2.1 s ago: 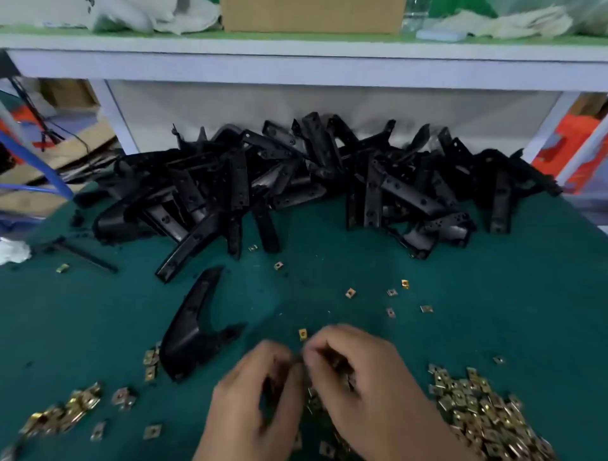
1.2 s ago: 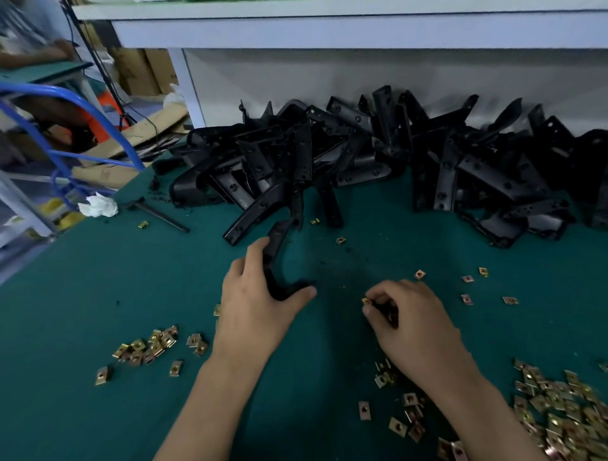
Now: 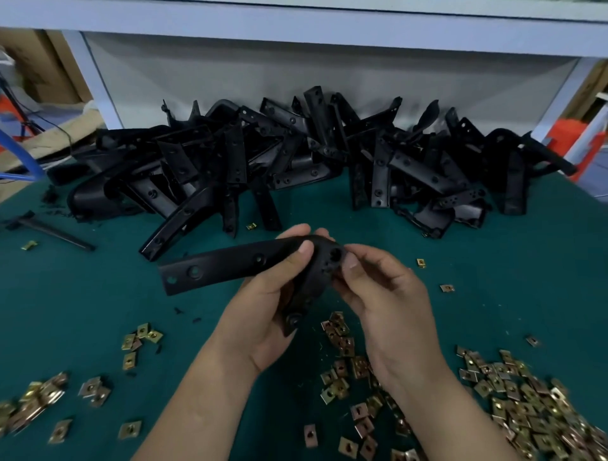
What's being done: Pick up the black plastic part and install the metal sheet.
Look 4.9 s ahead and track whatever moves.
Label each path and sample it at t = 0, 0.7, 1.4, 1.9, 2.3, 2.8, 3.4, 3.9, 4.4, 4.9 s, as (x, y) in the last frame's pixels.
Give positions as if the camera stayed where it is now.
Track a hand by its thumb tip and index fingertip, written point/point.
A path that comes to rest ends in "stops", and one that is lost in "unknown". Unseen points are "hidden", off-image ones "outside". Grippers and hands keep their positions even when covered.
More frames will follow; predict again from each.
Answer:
black plastic bracket: (271, 258) (267, 266) (254, 264) (253, 264) (250, 264) (251, 265) (253, 267) (265, 270) stops
brass metal clip: (338, 262) (327, 261) (348, 293) (338, 304) (341, 303) (311, 336) (335, 278) (339, 264) (338, 264) (332, 264)
left hand: (311, 247)/(315, 225) (309, 245)/(309, 228) (297, 251)/(292, 228) (303, 251)/(301, 237) (302, 250)/(297, 236) (304, 253)/(308, 241) (306, 253)/(317, 249) (319, 258)/(328, 248) (318, 259)/(324, 245) (316, 262)/(325, 250)
right hand: (343, 258)/(339, 252) (336, 263)/(336, 247) (333, 295)/(333, 279) (332, 309)/(329, 305) (330, 309)/(325, 308) (309, 332)/(305, 320) (323, 284)/(322, 276) (345, 276)/(349, 247) (344, 272)/(346, 249) (338, 277)/(339, 261)

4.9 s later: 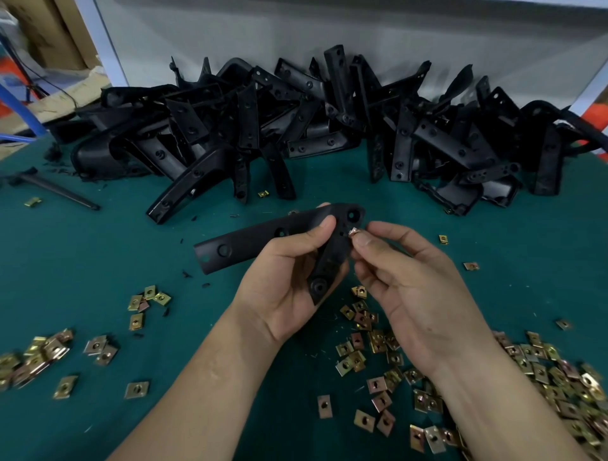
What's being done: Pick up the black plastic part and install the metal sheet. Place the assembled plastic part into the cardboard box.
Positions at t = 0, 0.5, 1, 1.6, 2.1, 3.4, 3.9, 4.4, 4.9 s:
black plastic bracket: (285, 231) (266, 225) (269, 227) (289, 223) (291, 219) (300, 229) (352, 173) (563, 132) outside
brass metal clip: (354, 231) (327, 217) (328, 218) (349, 209) (353, 212) (356, 209) (420, 164) outside hidden
brass metal clip: hidden hidden (352, 272) (348, 247) (341, 249) hidden (403, 200) outside hidden
left hand: (338, 227)/(348, 215) (322, 213)/(327, 212) (322, 213)/(323, 215) (330, 216)/(354, 215) (329, 217)/(358, 224) (338, 222)/(366, 232) (303, 204)/(296, 193) (497, 188)/(481, 178) outside
right hand: (363, 243)/(362, 227) (325, 291)/(337, 277) (356, 270)/(345, 268) (350, 254)/(348, 240) (341, 254)/(349, 239) (343, 250)/(350, 238) (390, 201)/(404, 175) (603, 160)/outside unknown

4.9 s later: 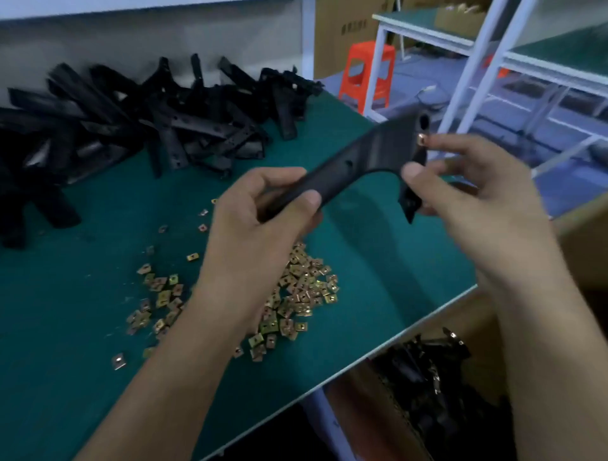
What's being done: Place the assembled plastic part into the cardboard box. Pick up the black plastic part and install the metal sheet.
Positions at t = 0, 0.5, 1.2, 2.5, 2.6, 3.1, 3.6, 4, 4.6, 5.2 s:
black plastic bracket: (361, 159) (554, 406) hidden hidden hidden hidden hidden hidden hidden hidden
black plastic bracket: outside outside outside (19, 234) (45, 233) (12, 248) (37, 244) (43, 246) (53, 246) (58, 250)
brass metal clip: hidden hidden hidden hidden hidden hidden (155, 287) (142, 268) (138, 227) (123, 223)
left hand: (312, 195)/(307, 178) (514, 387)/(513, 372) (412, 313)/(437, 292) (4, 236)/outside (8, 236)/outside (58, 219)/(83, 218) (85, 228)/(88, 218) (83, 228)/(94, 217) (89, 228)/(111, 229) (102, 237)/(106, 226)
right hand: (409, 165)/(416, 146) (607, 431)/(607, 435) (411, 323)/(392, 303) (67, 228)/(69, 182) (83, 223)/(80, 206) (138, 255)/(144, 235) (148, 294)/(154, 282) (141, 270)/(128, 273) (142, 229)/(125, 218) (126, 229)/(122, 211)

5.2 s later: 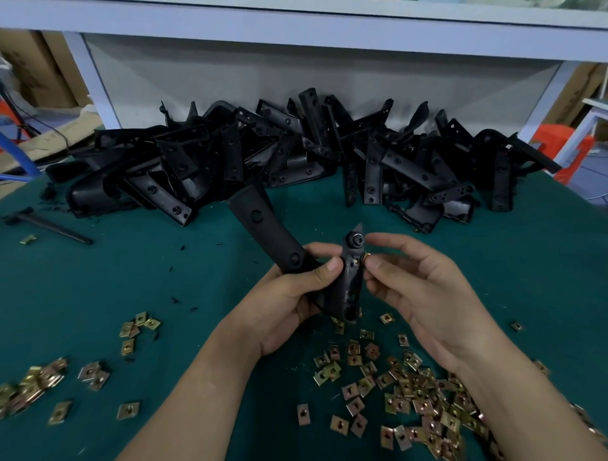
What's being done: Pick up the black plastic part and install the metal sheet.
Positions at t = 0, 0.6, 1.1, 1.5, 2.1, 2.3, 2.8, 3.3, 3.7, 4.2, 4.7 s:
black plastic bracket: (295, 259) (300, 260) (298, 260) (269, 250) (281, 252) (282, 252) (282, 253) (289, 256) (284, 257) (275, 249) (504, 279)
brass metal clip: (366, 257) (364, 273) (355, 263) (322, 237) (334, 238) (336, 240) (335, 239) (346, 249) (338, 240) (327, 230) (607, 278)
brass metal clip: hidden hidden hidden (359, 314) (349, 272) (347, 274) (349, 274) (343, 284) (346, 272) (445, 295) (603, 333)
left hand: (347, 265)/(348, 254) (344, 273)/(343, 267) (344, 261)/(335, 269) (311, 243)/(307, 240) (320, 246)/(323, 243) (319, 247)/(321, 245) (319, 246)/(322, 244) (330, 254)/(327, 256) (325, 251)/(321, 252) (314, 238)/(323, 232) (447, 266)/(412, 194)
right hand: (375, 267)/(363, 242) (371, 282)/(365, 254) (361, 269)/(358, 256) (350, 315)/(357, 313) (359, 279)/(351, 269) (360, 280)/(349, 270) (356, 262)/(342, 279) (347, 270)/(344, 295) (327, 288)/(334, 276) (328, 260)/(325, 255) (600, 323)/outside

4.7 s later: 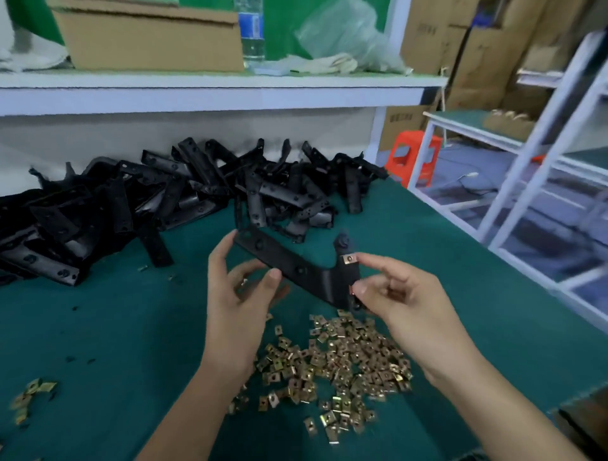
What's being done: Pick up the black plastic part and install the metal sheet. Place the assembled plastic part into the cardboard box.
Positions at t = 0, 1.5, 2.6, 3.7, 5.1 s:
black plastic bracket: (38, 262) (38, 262) (24, 281) (156, 305) (151, 302)
brass metal clip: hidden hidden hidden (267, 289) (212, 292)
left hand: (274, 271)/(238, 229) (175, 314)/(184, 297) (42, 302)/(23, 291) (156, 289)/(175, 287) (191, 298)/(179, 297)
right hand: (353, 284)/(351, 260) (323, 398)/(320, 355) (81, 291)/(74, 288) (255, 298)/(257, 283) (217, 293)/(205, 286)

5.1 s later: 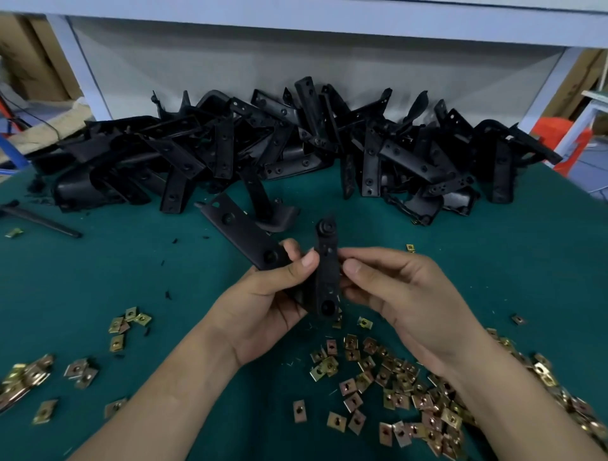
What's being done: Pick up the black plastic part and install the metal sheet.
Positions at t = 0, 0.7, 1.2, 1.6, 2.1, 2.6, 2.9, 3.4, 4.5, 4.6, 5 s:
black plastic bracket: (273, 258) (272, 263) (279, 268) (283, 269) (269, 257) (276, 261) (274, 260) (265, 260) (264, 264) (264, 264) (243, 253)
brass metal clip: (343, 263) (348, 255) (351, 259) (335, 250) (319, 240) (329, 250) (327, 247) (323, 242) (323, 242) (323, 241) (295, 222)
brass metal clip: hidden hidden hidden hidden (454, 335) (446, 333) (420, 303) (337, 282) (329, 283) (329, 281) (346, 262)
left hand: (325, 266)/(298, 259) (329, 271)/(298, 271) (331, 275)/(300, 274) (330, 275)/(305, 278) (304, 248)/(293, 248) (315, 257)/(301, 256) (313, 256)/(299, 256) (312, 261)/(291, 260) (315, 263)/(288, 265) (314, 261)/(288, 264) (281, 244)/(261, 248)
right hand: (353, 268)/(332, 253) (357, 261)/(342, 252) (355, 268)/(343, 247) (342, 265)/(326, 269) (450, 365)/(424, 319) (435, 343)/(432, 335) (422, 305)/(406, 295) (348, 290)/(334, 275) (339, 289)/(339, 274) (339, 288)/(336, 274) (358, 264)/(343, 264)

